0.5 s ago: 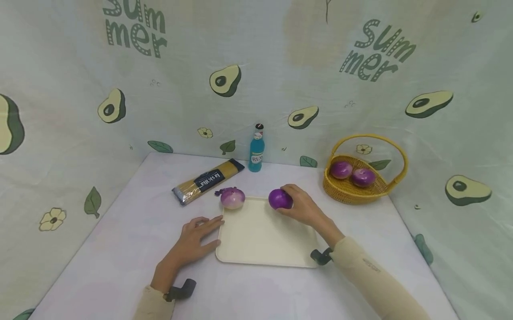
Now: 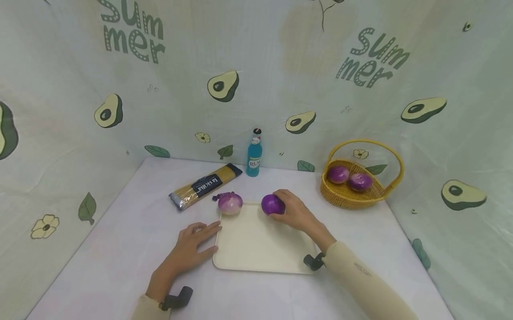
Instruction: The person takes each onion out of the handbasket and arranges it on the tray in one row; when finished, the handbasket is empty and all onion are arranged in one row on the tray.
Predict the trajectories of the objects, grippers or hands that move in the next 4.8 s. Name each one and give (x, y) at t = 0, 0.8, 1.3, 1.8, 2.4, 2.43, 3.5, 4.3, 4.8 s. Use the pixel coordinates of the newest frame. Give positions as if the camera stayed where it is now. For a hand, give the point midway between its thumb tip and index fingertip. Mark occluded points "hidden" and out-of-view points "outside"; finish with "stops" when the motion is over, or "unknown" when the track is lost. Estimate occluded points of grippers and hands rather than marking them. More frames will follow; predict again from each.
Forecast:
deep purple onion: (273, 205) (267, 205) (263, 205) (259, 205) (256, 205) stops
right hand: (273, 207) (266, 206) (262, 206) (258, 207) (256, 206) (256, 206) (253, 207) (275, 203) (292, 201)

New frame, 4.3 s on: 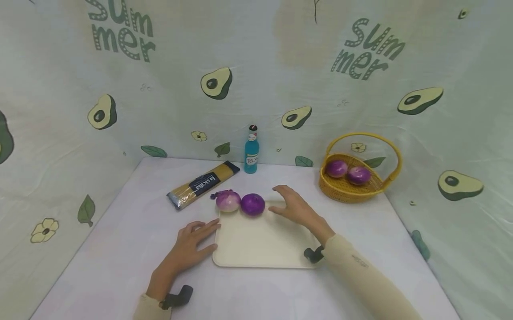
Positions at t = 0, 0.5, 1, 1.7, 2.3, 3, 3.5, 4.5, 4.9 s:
right hand: (273, 200) (289, 198) (302, 197) (321, 192) (335, 189) (350, 185) (353, 183) (360, 177) (363, 176)

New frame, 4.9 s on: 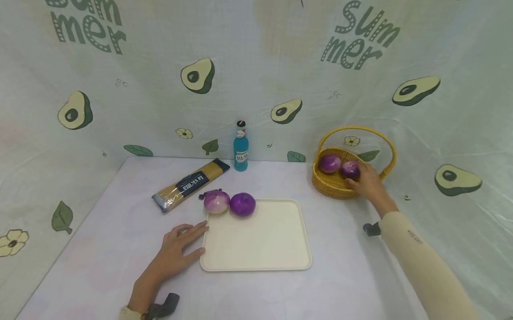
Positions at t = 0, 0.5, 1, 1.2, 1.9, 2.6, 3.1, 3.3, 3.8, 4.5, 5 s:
purple onion with white patch: (352, 170) (352, 170) (350, 170) (351, 170) (350, 169) (350, 171) (352, 171) (352, 172) (350, 173) (348, 176) (344, 177)

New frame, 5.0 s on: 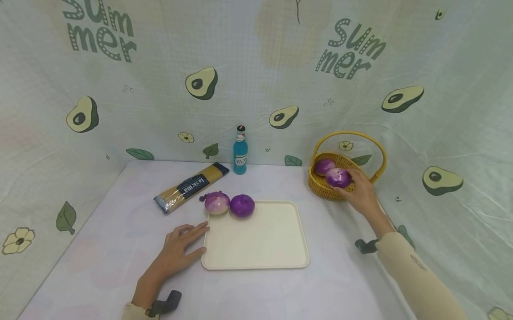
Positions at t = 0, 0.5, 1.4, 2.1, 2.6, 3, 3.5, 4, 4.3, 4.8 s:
purple onion with white patch: (338, 178) (334, 179) (321, 183) (312, 187) (308, 190) (303, 193) (295, 194) (288, 196) (285, 198) (279, 199)
right hand: (345, 180) (341, 182) (327, 186) (320, 190) (315, 192) (310, 195) (303, 197) (296, 200) (292, 201) (287, 203)

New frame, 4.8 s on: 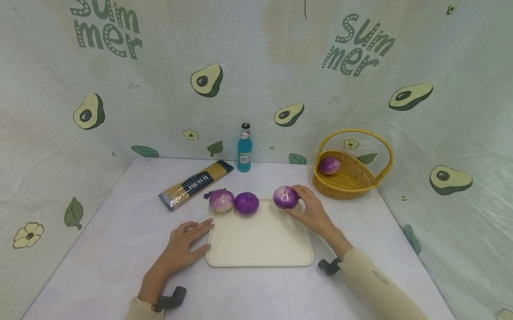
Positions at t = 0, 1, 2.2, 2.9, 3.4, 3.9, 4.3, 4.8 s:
purple onion with white patch: (286, 197) (274, 203) (270, 203) (286, 202) stops
right hand: (291, 201) (279, 206) (276, 206) (287, 199) (301, 196) (316, 187) (329, 180) (335, 173)

